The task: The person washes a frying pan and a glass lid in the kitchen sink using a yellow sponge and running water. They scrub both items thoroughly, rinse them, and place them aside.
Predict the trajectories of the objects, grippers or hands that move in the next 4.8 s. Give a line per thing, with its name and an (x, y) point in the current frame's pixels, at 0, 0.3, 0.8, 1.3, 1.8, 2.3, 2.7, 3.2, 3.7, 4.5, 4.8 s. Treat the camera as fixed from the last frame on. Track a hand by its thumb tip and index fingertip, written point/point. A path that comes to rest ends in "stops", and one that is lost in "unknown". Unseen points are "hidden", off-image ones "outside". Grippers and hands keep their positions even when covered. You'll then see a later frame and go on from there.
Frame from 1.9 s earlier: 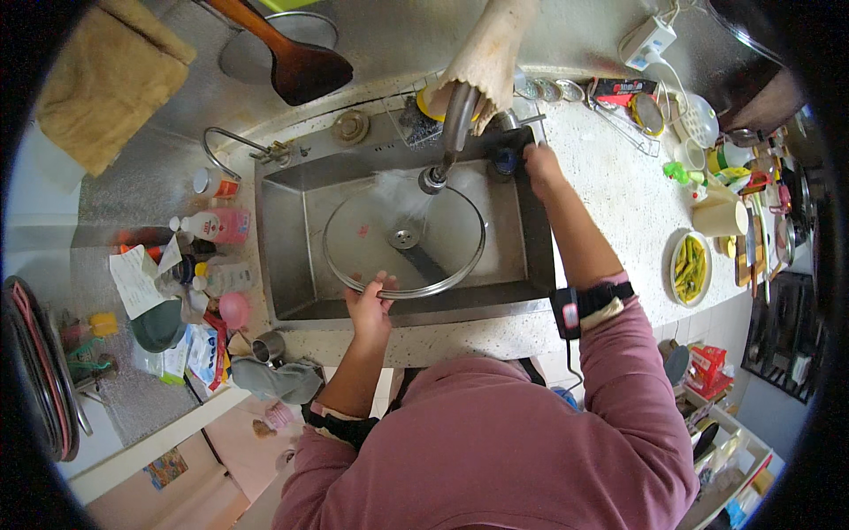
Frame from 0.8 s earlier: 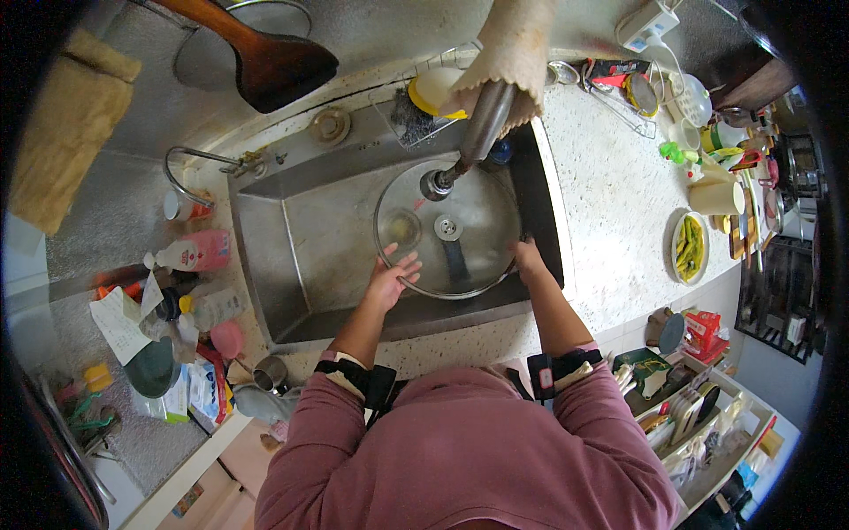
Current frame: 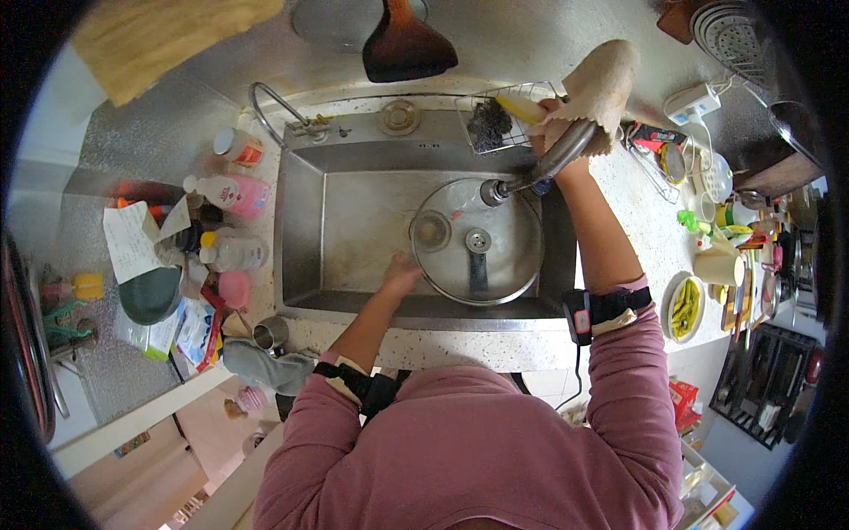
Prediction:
round yellow sponge: (523, 109) (580, 189) (347, 244) (234, 185) (235, 185) (326, 240) (439, 287) (475, 264) (495, 259) (502, 256) (523, 269)
left hand: (419, 271)/(415, 249) (391, 278)/(375, 258) (203, 200)/(197, 184) (209, 151)/(218, 151) (222, 155)/(231, 157) (265, 202)/(293, 189) (425, 278)/(436, 246) (477, 262)/(470, 228) (486, 257)/(482, 226) (476, 243)/(490, 236) (486, 282)/(514, 252)
right hand: (530, 136)/(537, 110) (583, 203)/(589, 185) (369, 240)/(360, 229) (247, 180)/(246, 177) (249, 181)/(247, 176) (354, 230)/(340, 226) (463, 264)/(439, 260) (482, 274)/(477, 246) (507, 271)/(487, 244) (528, 260)/(512, 247) (536, 246)/(518, 231)

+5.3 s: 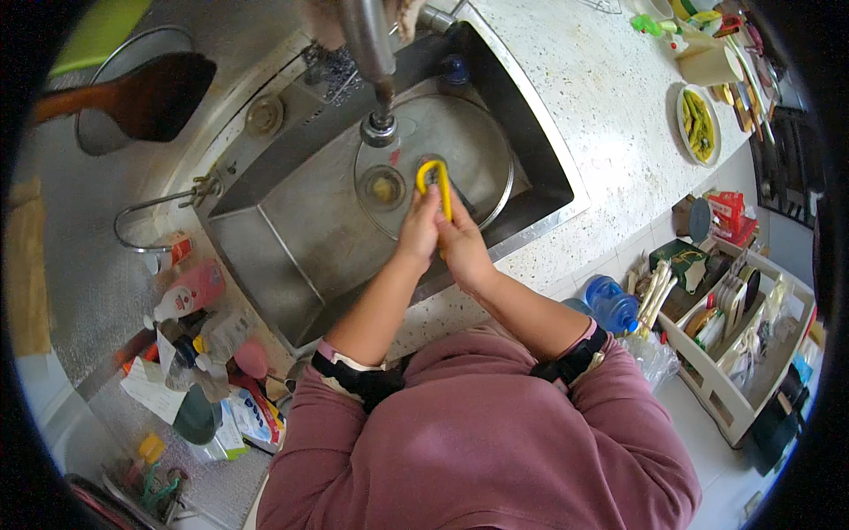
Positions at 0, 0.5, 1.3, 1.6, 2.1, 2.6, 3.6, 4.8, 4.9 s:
glass pan lid with metal rim: (434, 167) (431, 174) (427, 177) (425, 181) stops
round yellow sponge: (434, 188) (409, 184) (470, 144) (378, 174) (422, 195) (426, 173) (420, 194) (400, 184) (418, 201)
left hand: (430, 187)/(438, 176) (421, 206)/(425, 186) (466, 163)/(480, 141) (384, 188)/(389, 168) (425, 211)/(437, 189) (429, 190)/(435, 169) (427, 193)/(424, 185) (407, 194)/(413, 174) (422, 215)/(431, 196)
right hand: (434, 215)/(438, 183) (496, 179)/(507, 169) (492, 183)/(503, 170) (493, 181)/(502, 170) (490, 191)/(502, 171) stops

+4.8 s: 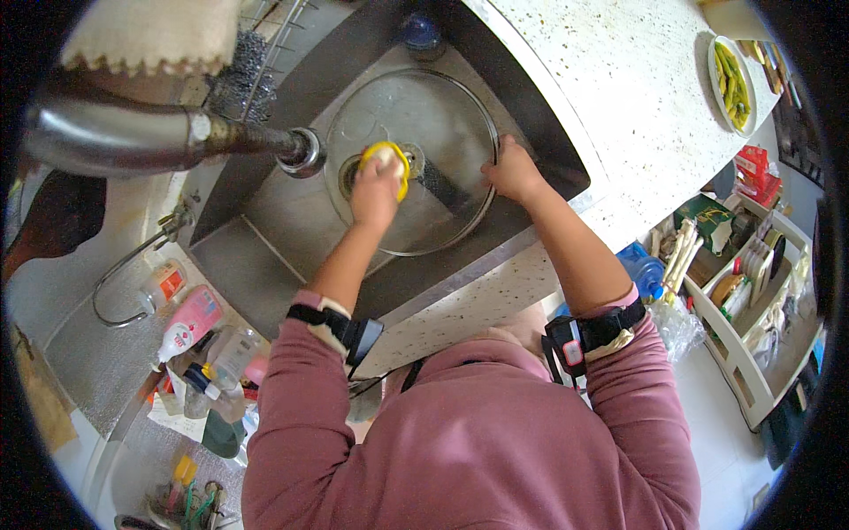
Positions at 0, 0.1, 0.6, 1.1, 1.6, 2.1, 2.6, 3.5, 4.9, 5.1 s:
glass pan lid with metal rim: (413, 162) (410, 161) (410, 160) (400, 163) (393, 170) (394, 172) (394, 167) (348, 194) (351, 201) (347, 208)
round yellow sponge: (385, 171) (407, 189) (399, 96) (447, 122) (387, 87) (386, 91) (411, 118) (315, 151) (302, 194) (332, 162)
left hand: (395, 181)/(397, 157) (413, 204)/(421, 182) (411, 98)/(391, 84) (440, 138)/(448, 116) (384, 95)/(386, 73) (385, 102)/(389, 81) (397, 128)/(409, 105) (316, 156)/(303, 138) (301, 189)/(287, 188) (332, 166)/(311, 153)
right hand: (492, 162)/(499, 149) (487, 162)/(497, 149) (489, 165)/(499, 154) (477, 169)/(487, 149) (465, 178)/(474, 151) (452, 176)/(462, 151) (428, 157)/(427, 124) (418, 185)/(400, 156) (399, 164)/(358, 146) (391, 165)/(346, 142)

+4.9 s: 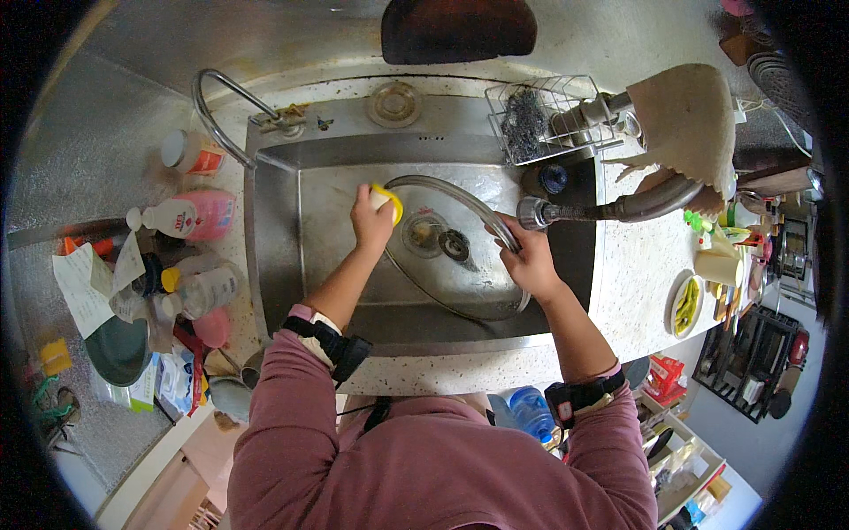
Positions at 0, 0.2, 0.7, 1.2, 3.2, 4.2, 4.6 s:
round yellow sponge: (385, 205) (478, 216) (385, 230) (506, 236) (477, 198) (492, 304) (502, 295)
left hand: (388, 201)/(377, 190) (469, 216)/(476, 200) (387, 217)/(377, 211) (499, 225)/(508, 215) (479, 219)/(476, 191) (481, 316)/(494, 306) (502, 317)/(504, 304)
right hand: (508, 250)/(492, 219) (507, 247)/(496, 213) (509, 255)/(507, 237) (511, 251)/(510, 238) (496, 246)/(501, 222) (522, 233)/(528, 210) (528, 230)/(535, 217)

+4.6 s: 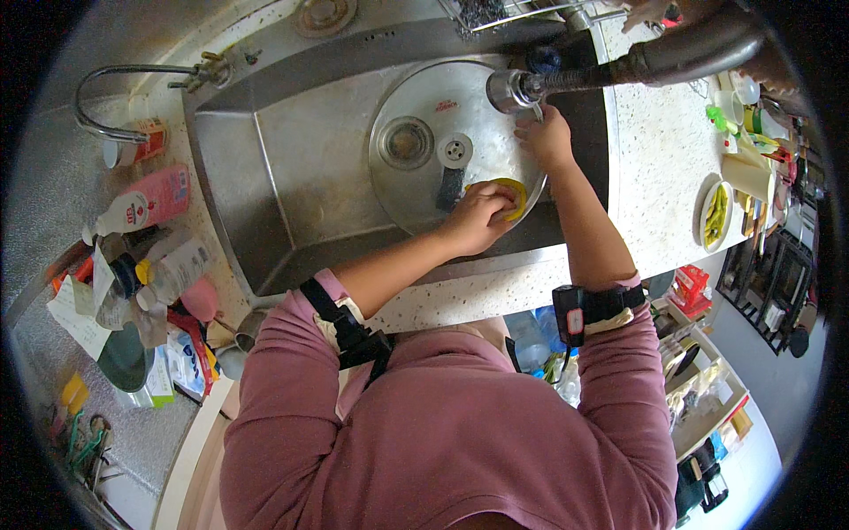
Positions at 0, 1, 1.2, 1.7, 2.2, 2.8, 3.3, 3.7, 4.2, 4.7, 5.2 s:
glass pan lid with metal rim: (456, 150) (455, 153) (452, 154) (449, 154) (446, 154) (448, 155) (437, 151) stops
round yellow sponge: (503, 201) (425, 214) (468, 221) (471, 220) (507, 195) (407, 202) (430, 217) (371, 180) (366, 142) (378, 192) (377, 110)
left hand: (506, 228)/(507, 212) (429, 242)/(430, 234) (470, 240)/(470, 232) (472, 236)/(470, 231) (518, 199)/(510, 198) (400, 225)/(405, 221) (422, 235)/(428, 234) (363, 203)/(367, 201) (351, 159)/(355, 156) (361, 213)/(370, 207) (367, 128)/(359, 109)
right hand: (525, 124)/(531, 109) (525, 116)/(530, 111) (516, 119)/(524, 116) (520, 122)/(527, 118) (514, 135)/(527, 123) (522, 136)/(529, 124) (505, 171)/(522, 163) (520, 144)/(526, 146) (517, 130)/(524, 131) (515, 130)/(523, 131) (511, 139)/(519, 138)

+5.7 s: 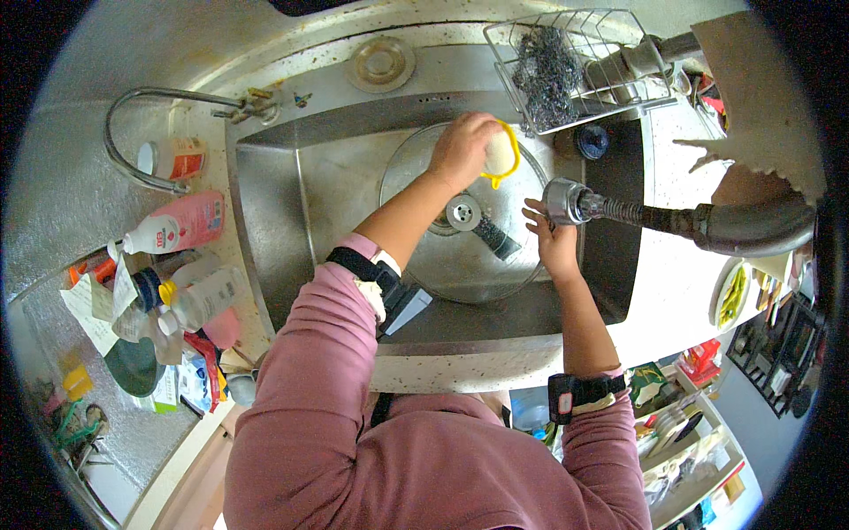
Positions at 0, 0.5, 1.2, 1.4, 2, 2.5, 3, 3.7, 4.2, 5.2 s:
glass pan lid with metal rim: (464, 212) (463, 214) (453, 217) (451, 216) (460, 216) (473, 229) (470, 230) (469, 228) (478, 223) (465, 233)
round yellow sponge: (495, 150) (393, 196) (471, 156) (436, 147) (421, 149) (461, 176) (457, 160) (484, 156) (404, 201) (438, 170)
left hand: (477, 142)/(490, 127) (384, 198)/(373, 187) (453, 155)/(460, 138) (420, 148)/(422, 127) (407, 148)/(404, 131) (433, 166)/(446, 151) (456, 164)/(454, 135) (478, 178)/(479, 162) (403, 197)/(393, 196) (430, 188)/(426, 179)
right hand: (540, 218)/(535, 206) (538, 225)/(542, 207) (524, 238)/(534, 219) (524, 237)/(533, 218) (531, 250)/(543, 232) (521, 199)/(519, 186) (514, 195)/(521, 182) (520, 193)/(528, 179) (541, 209)/(550, 207) (538, 233)/(539, 220)

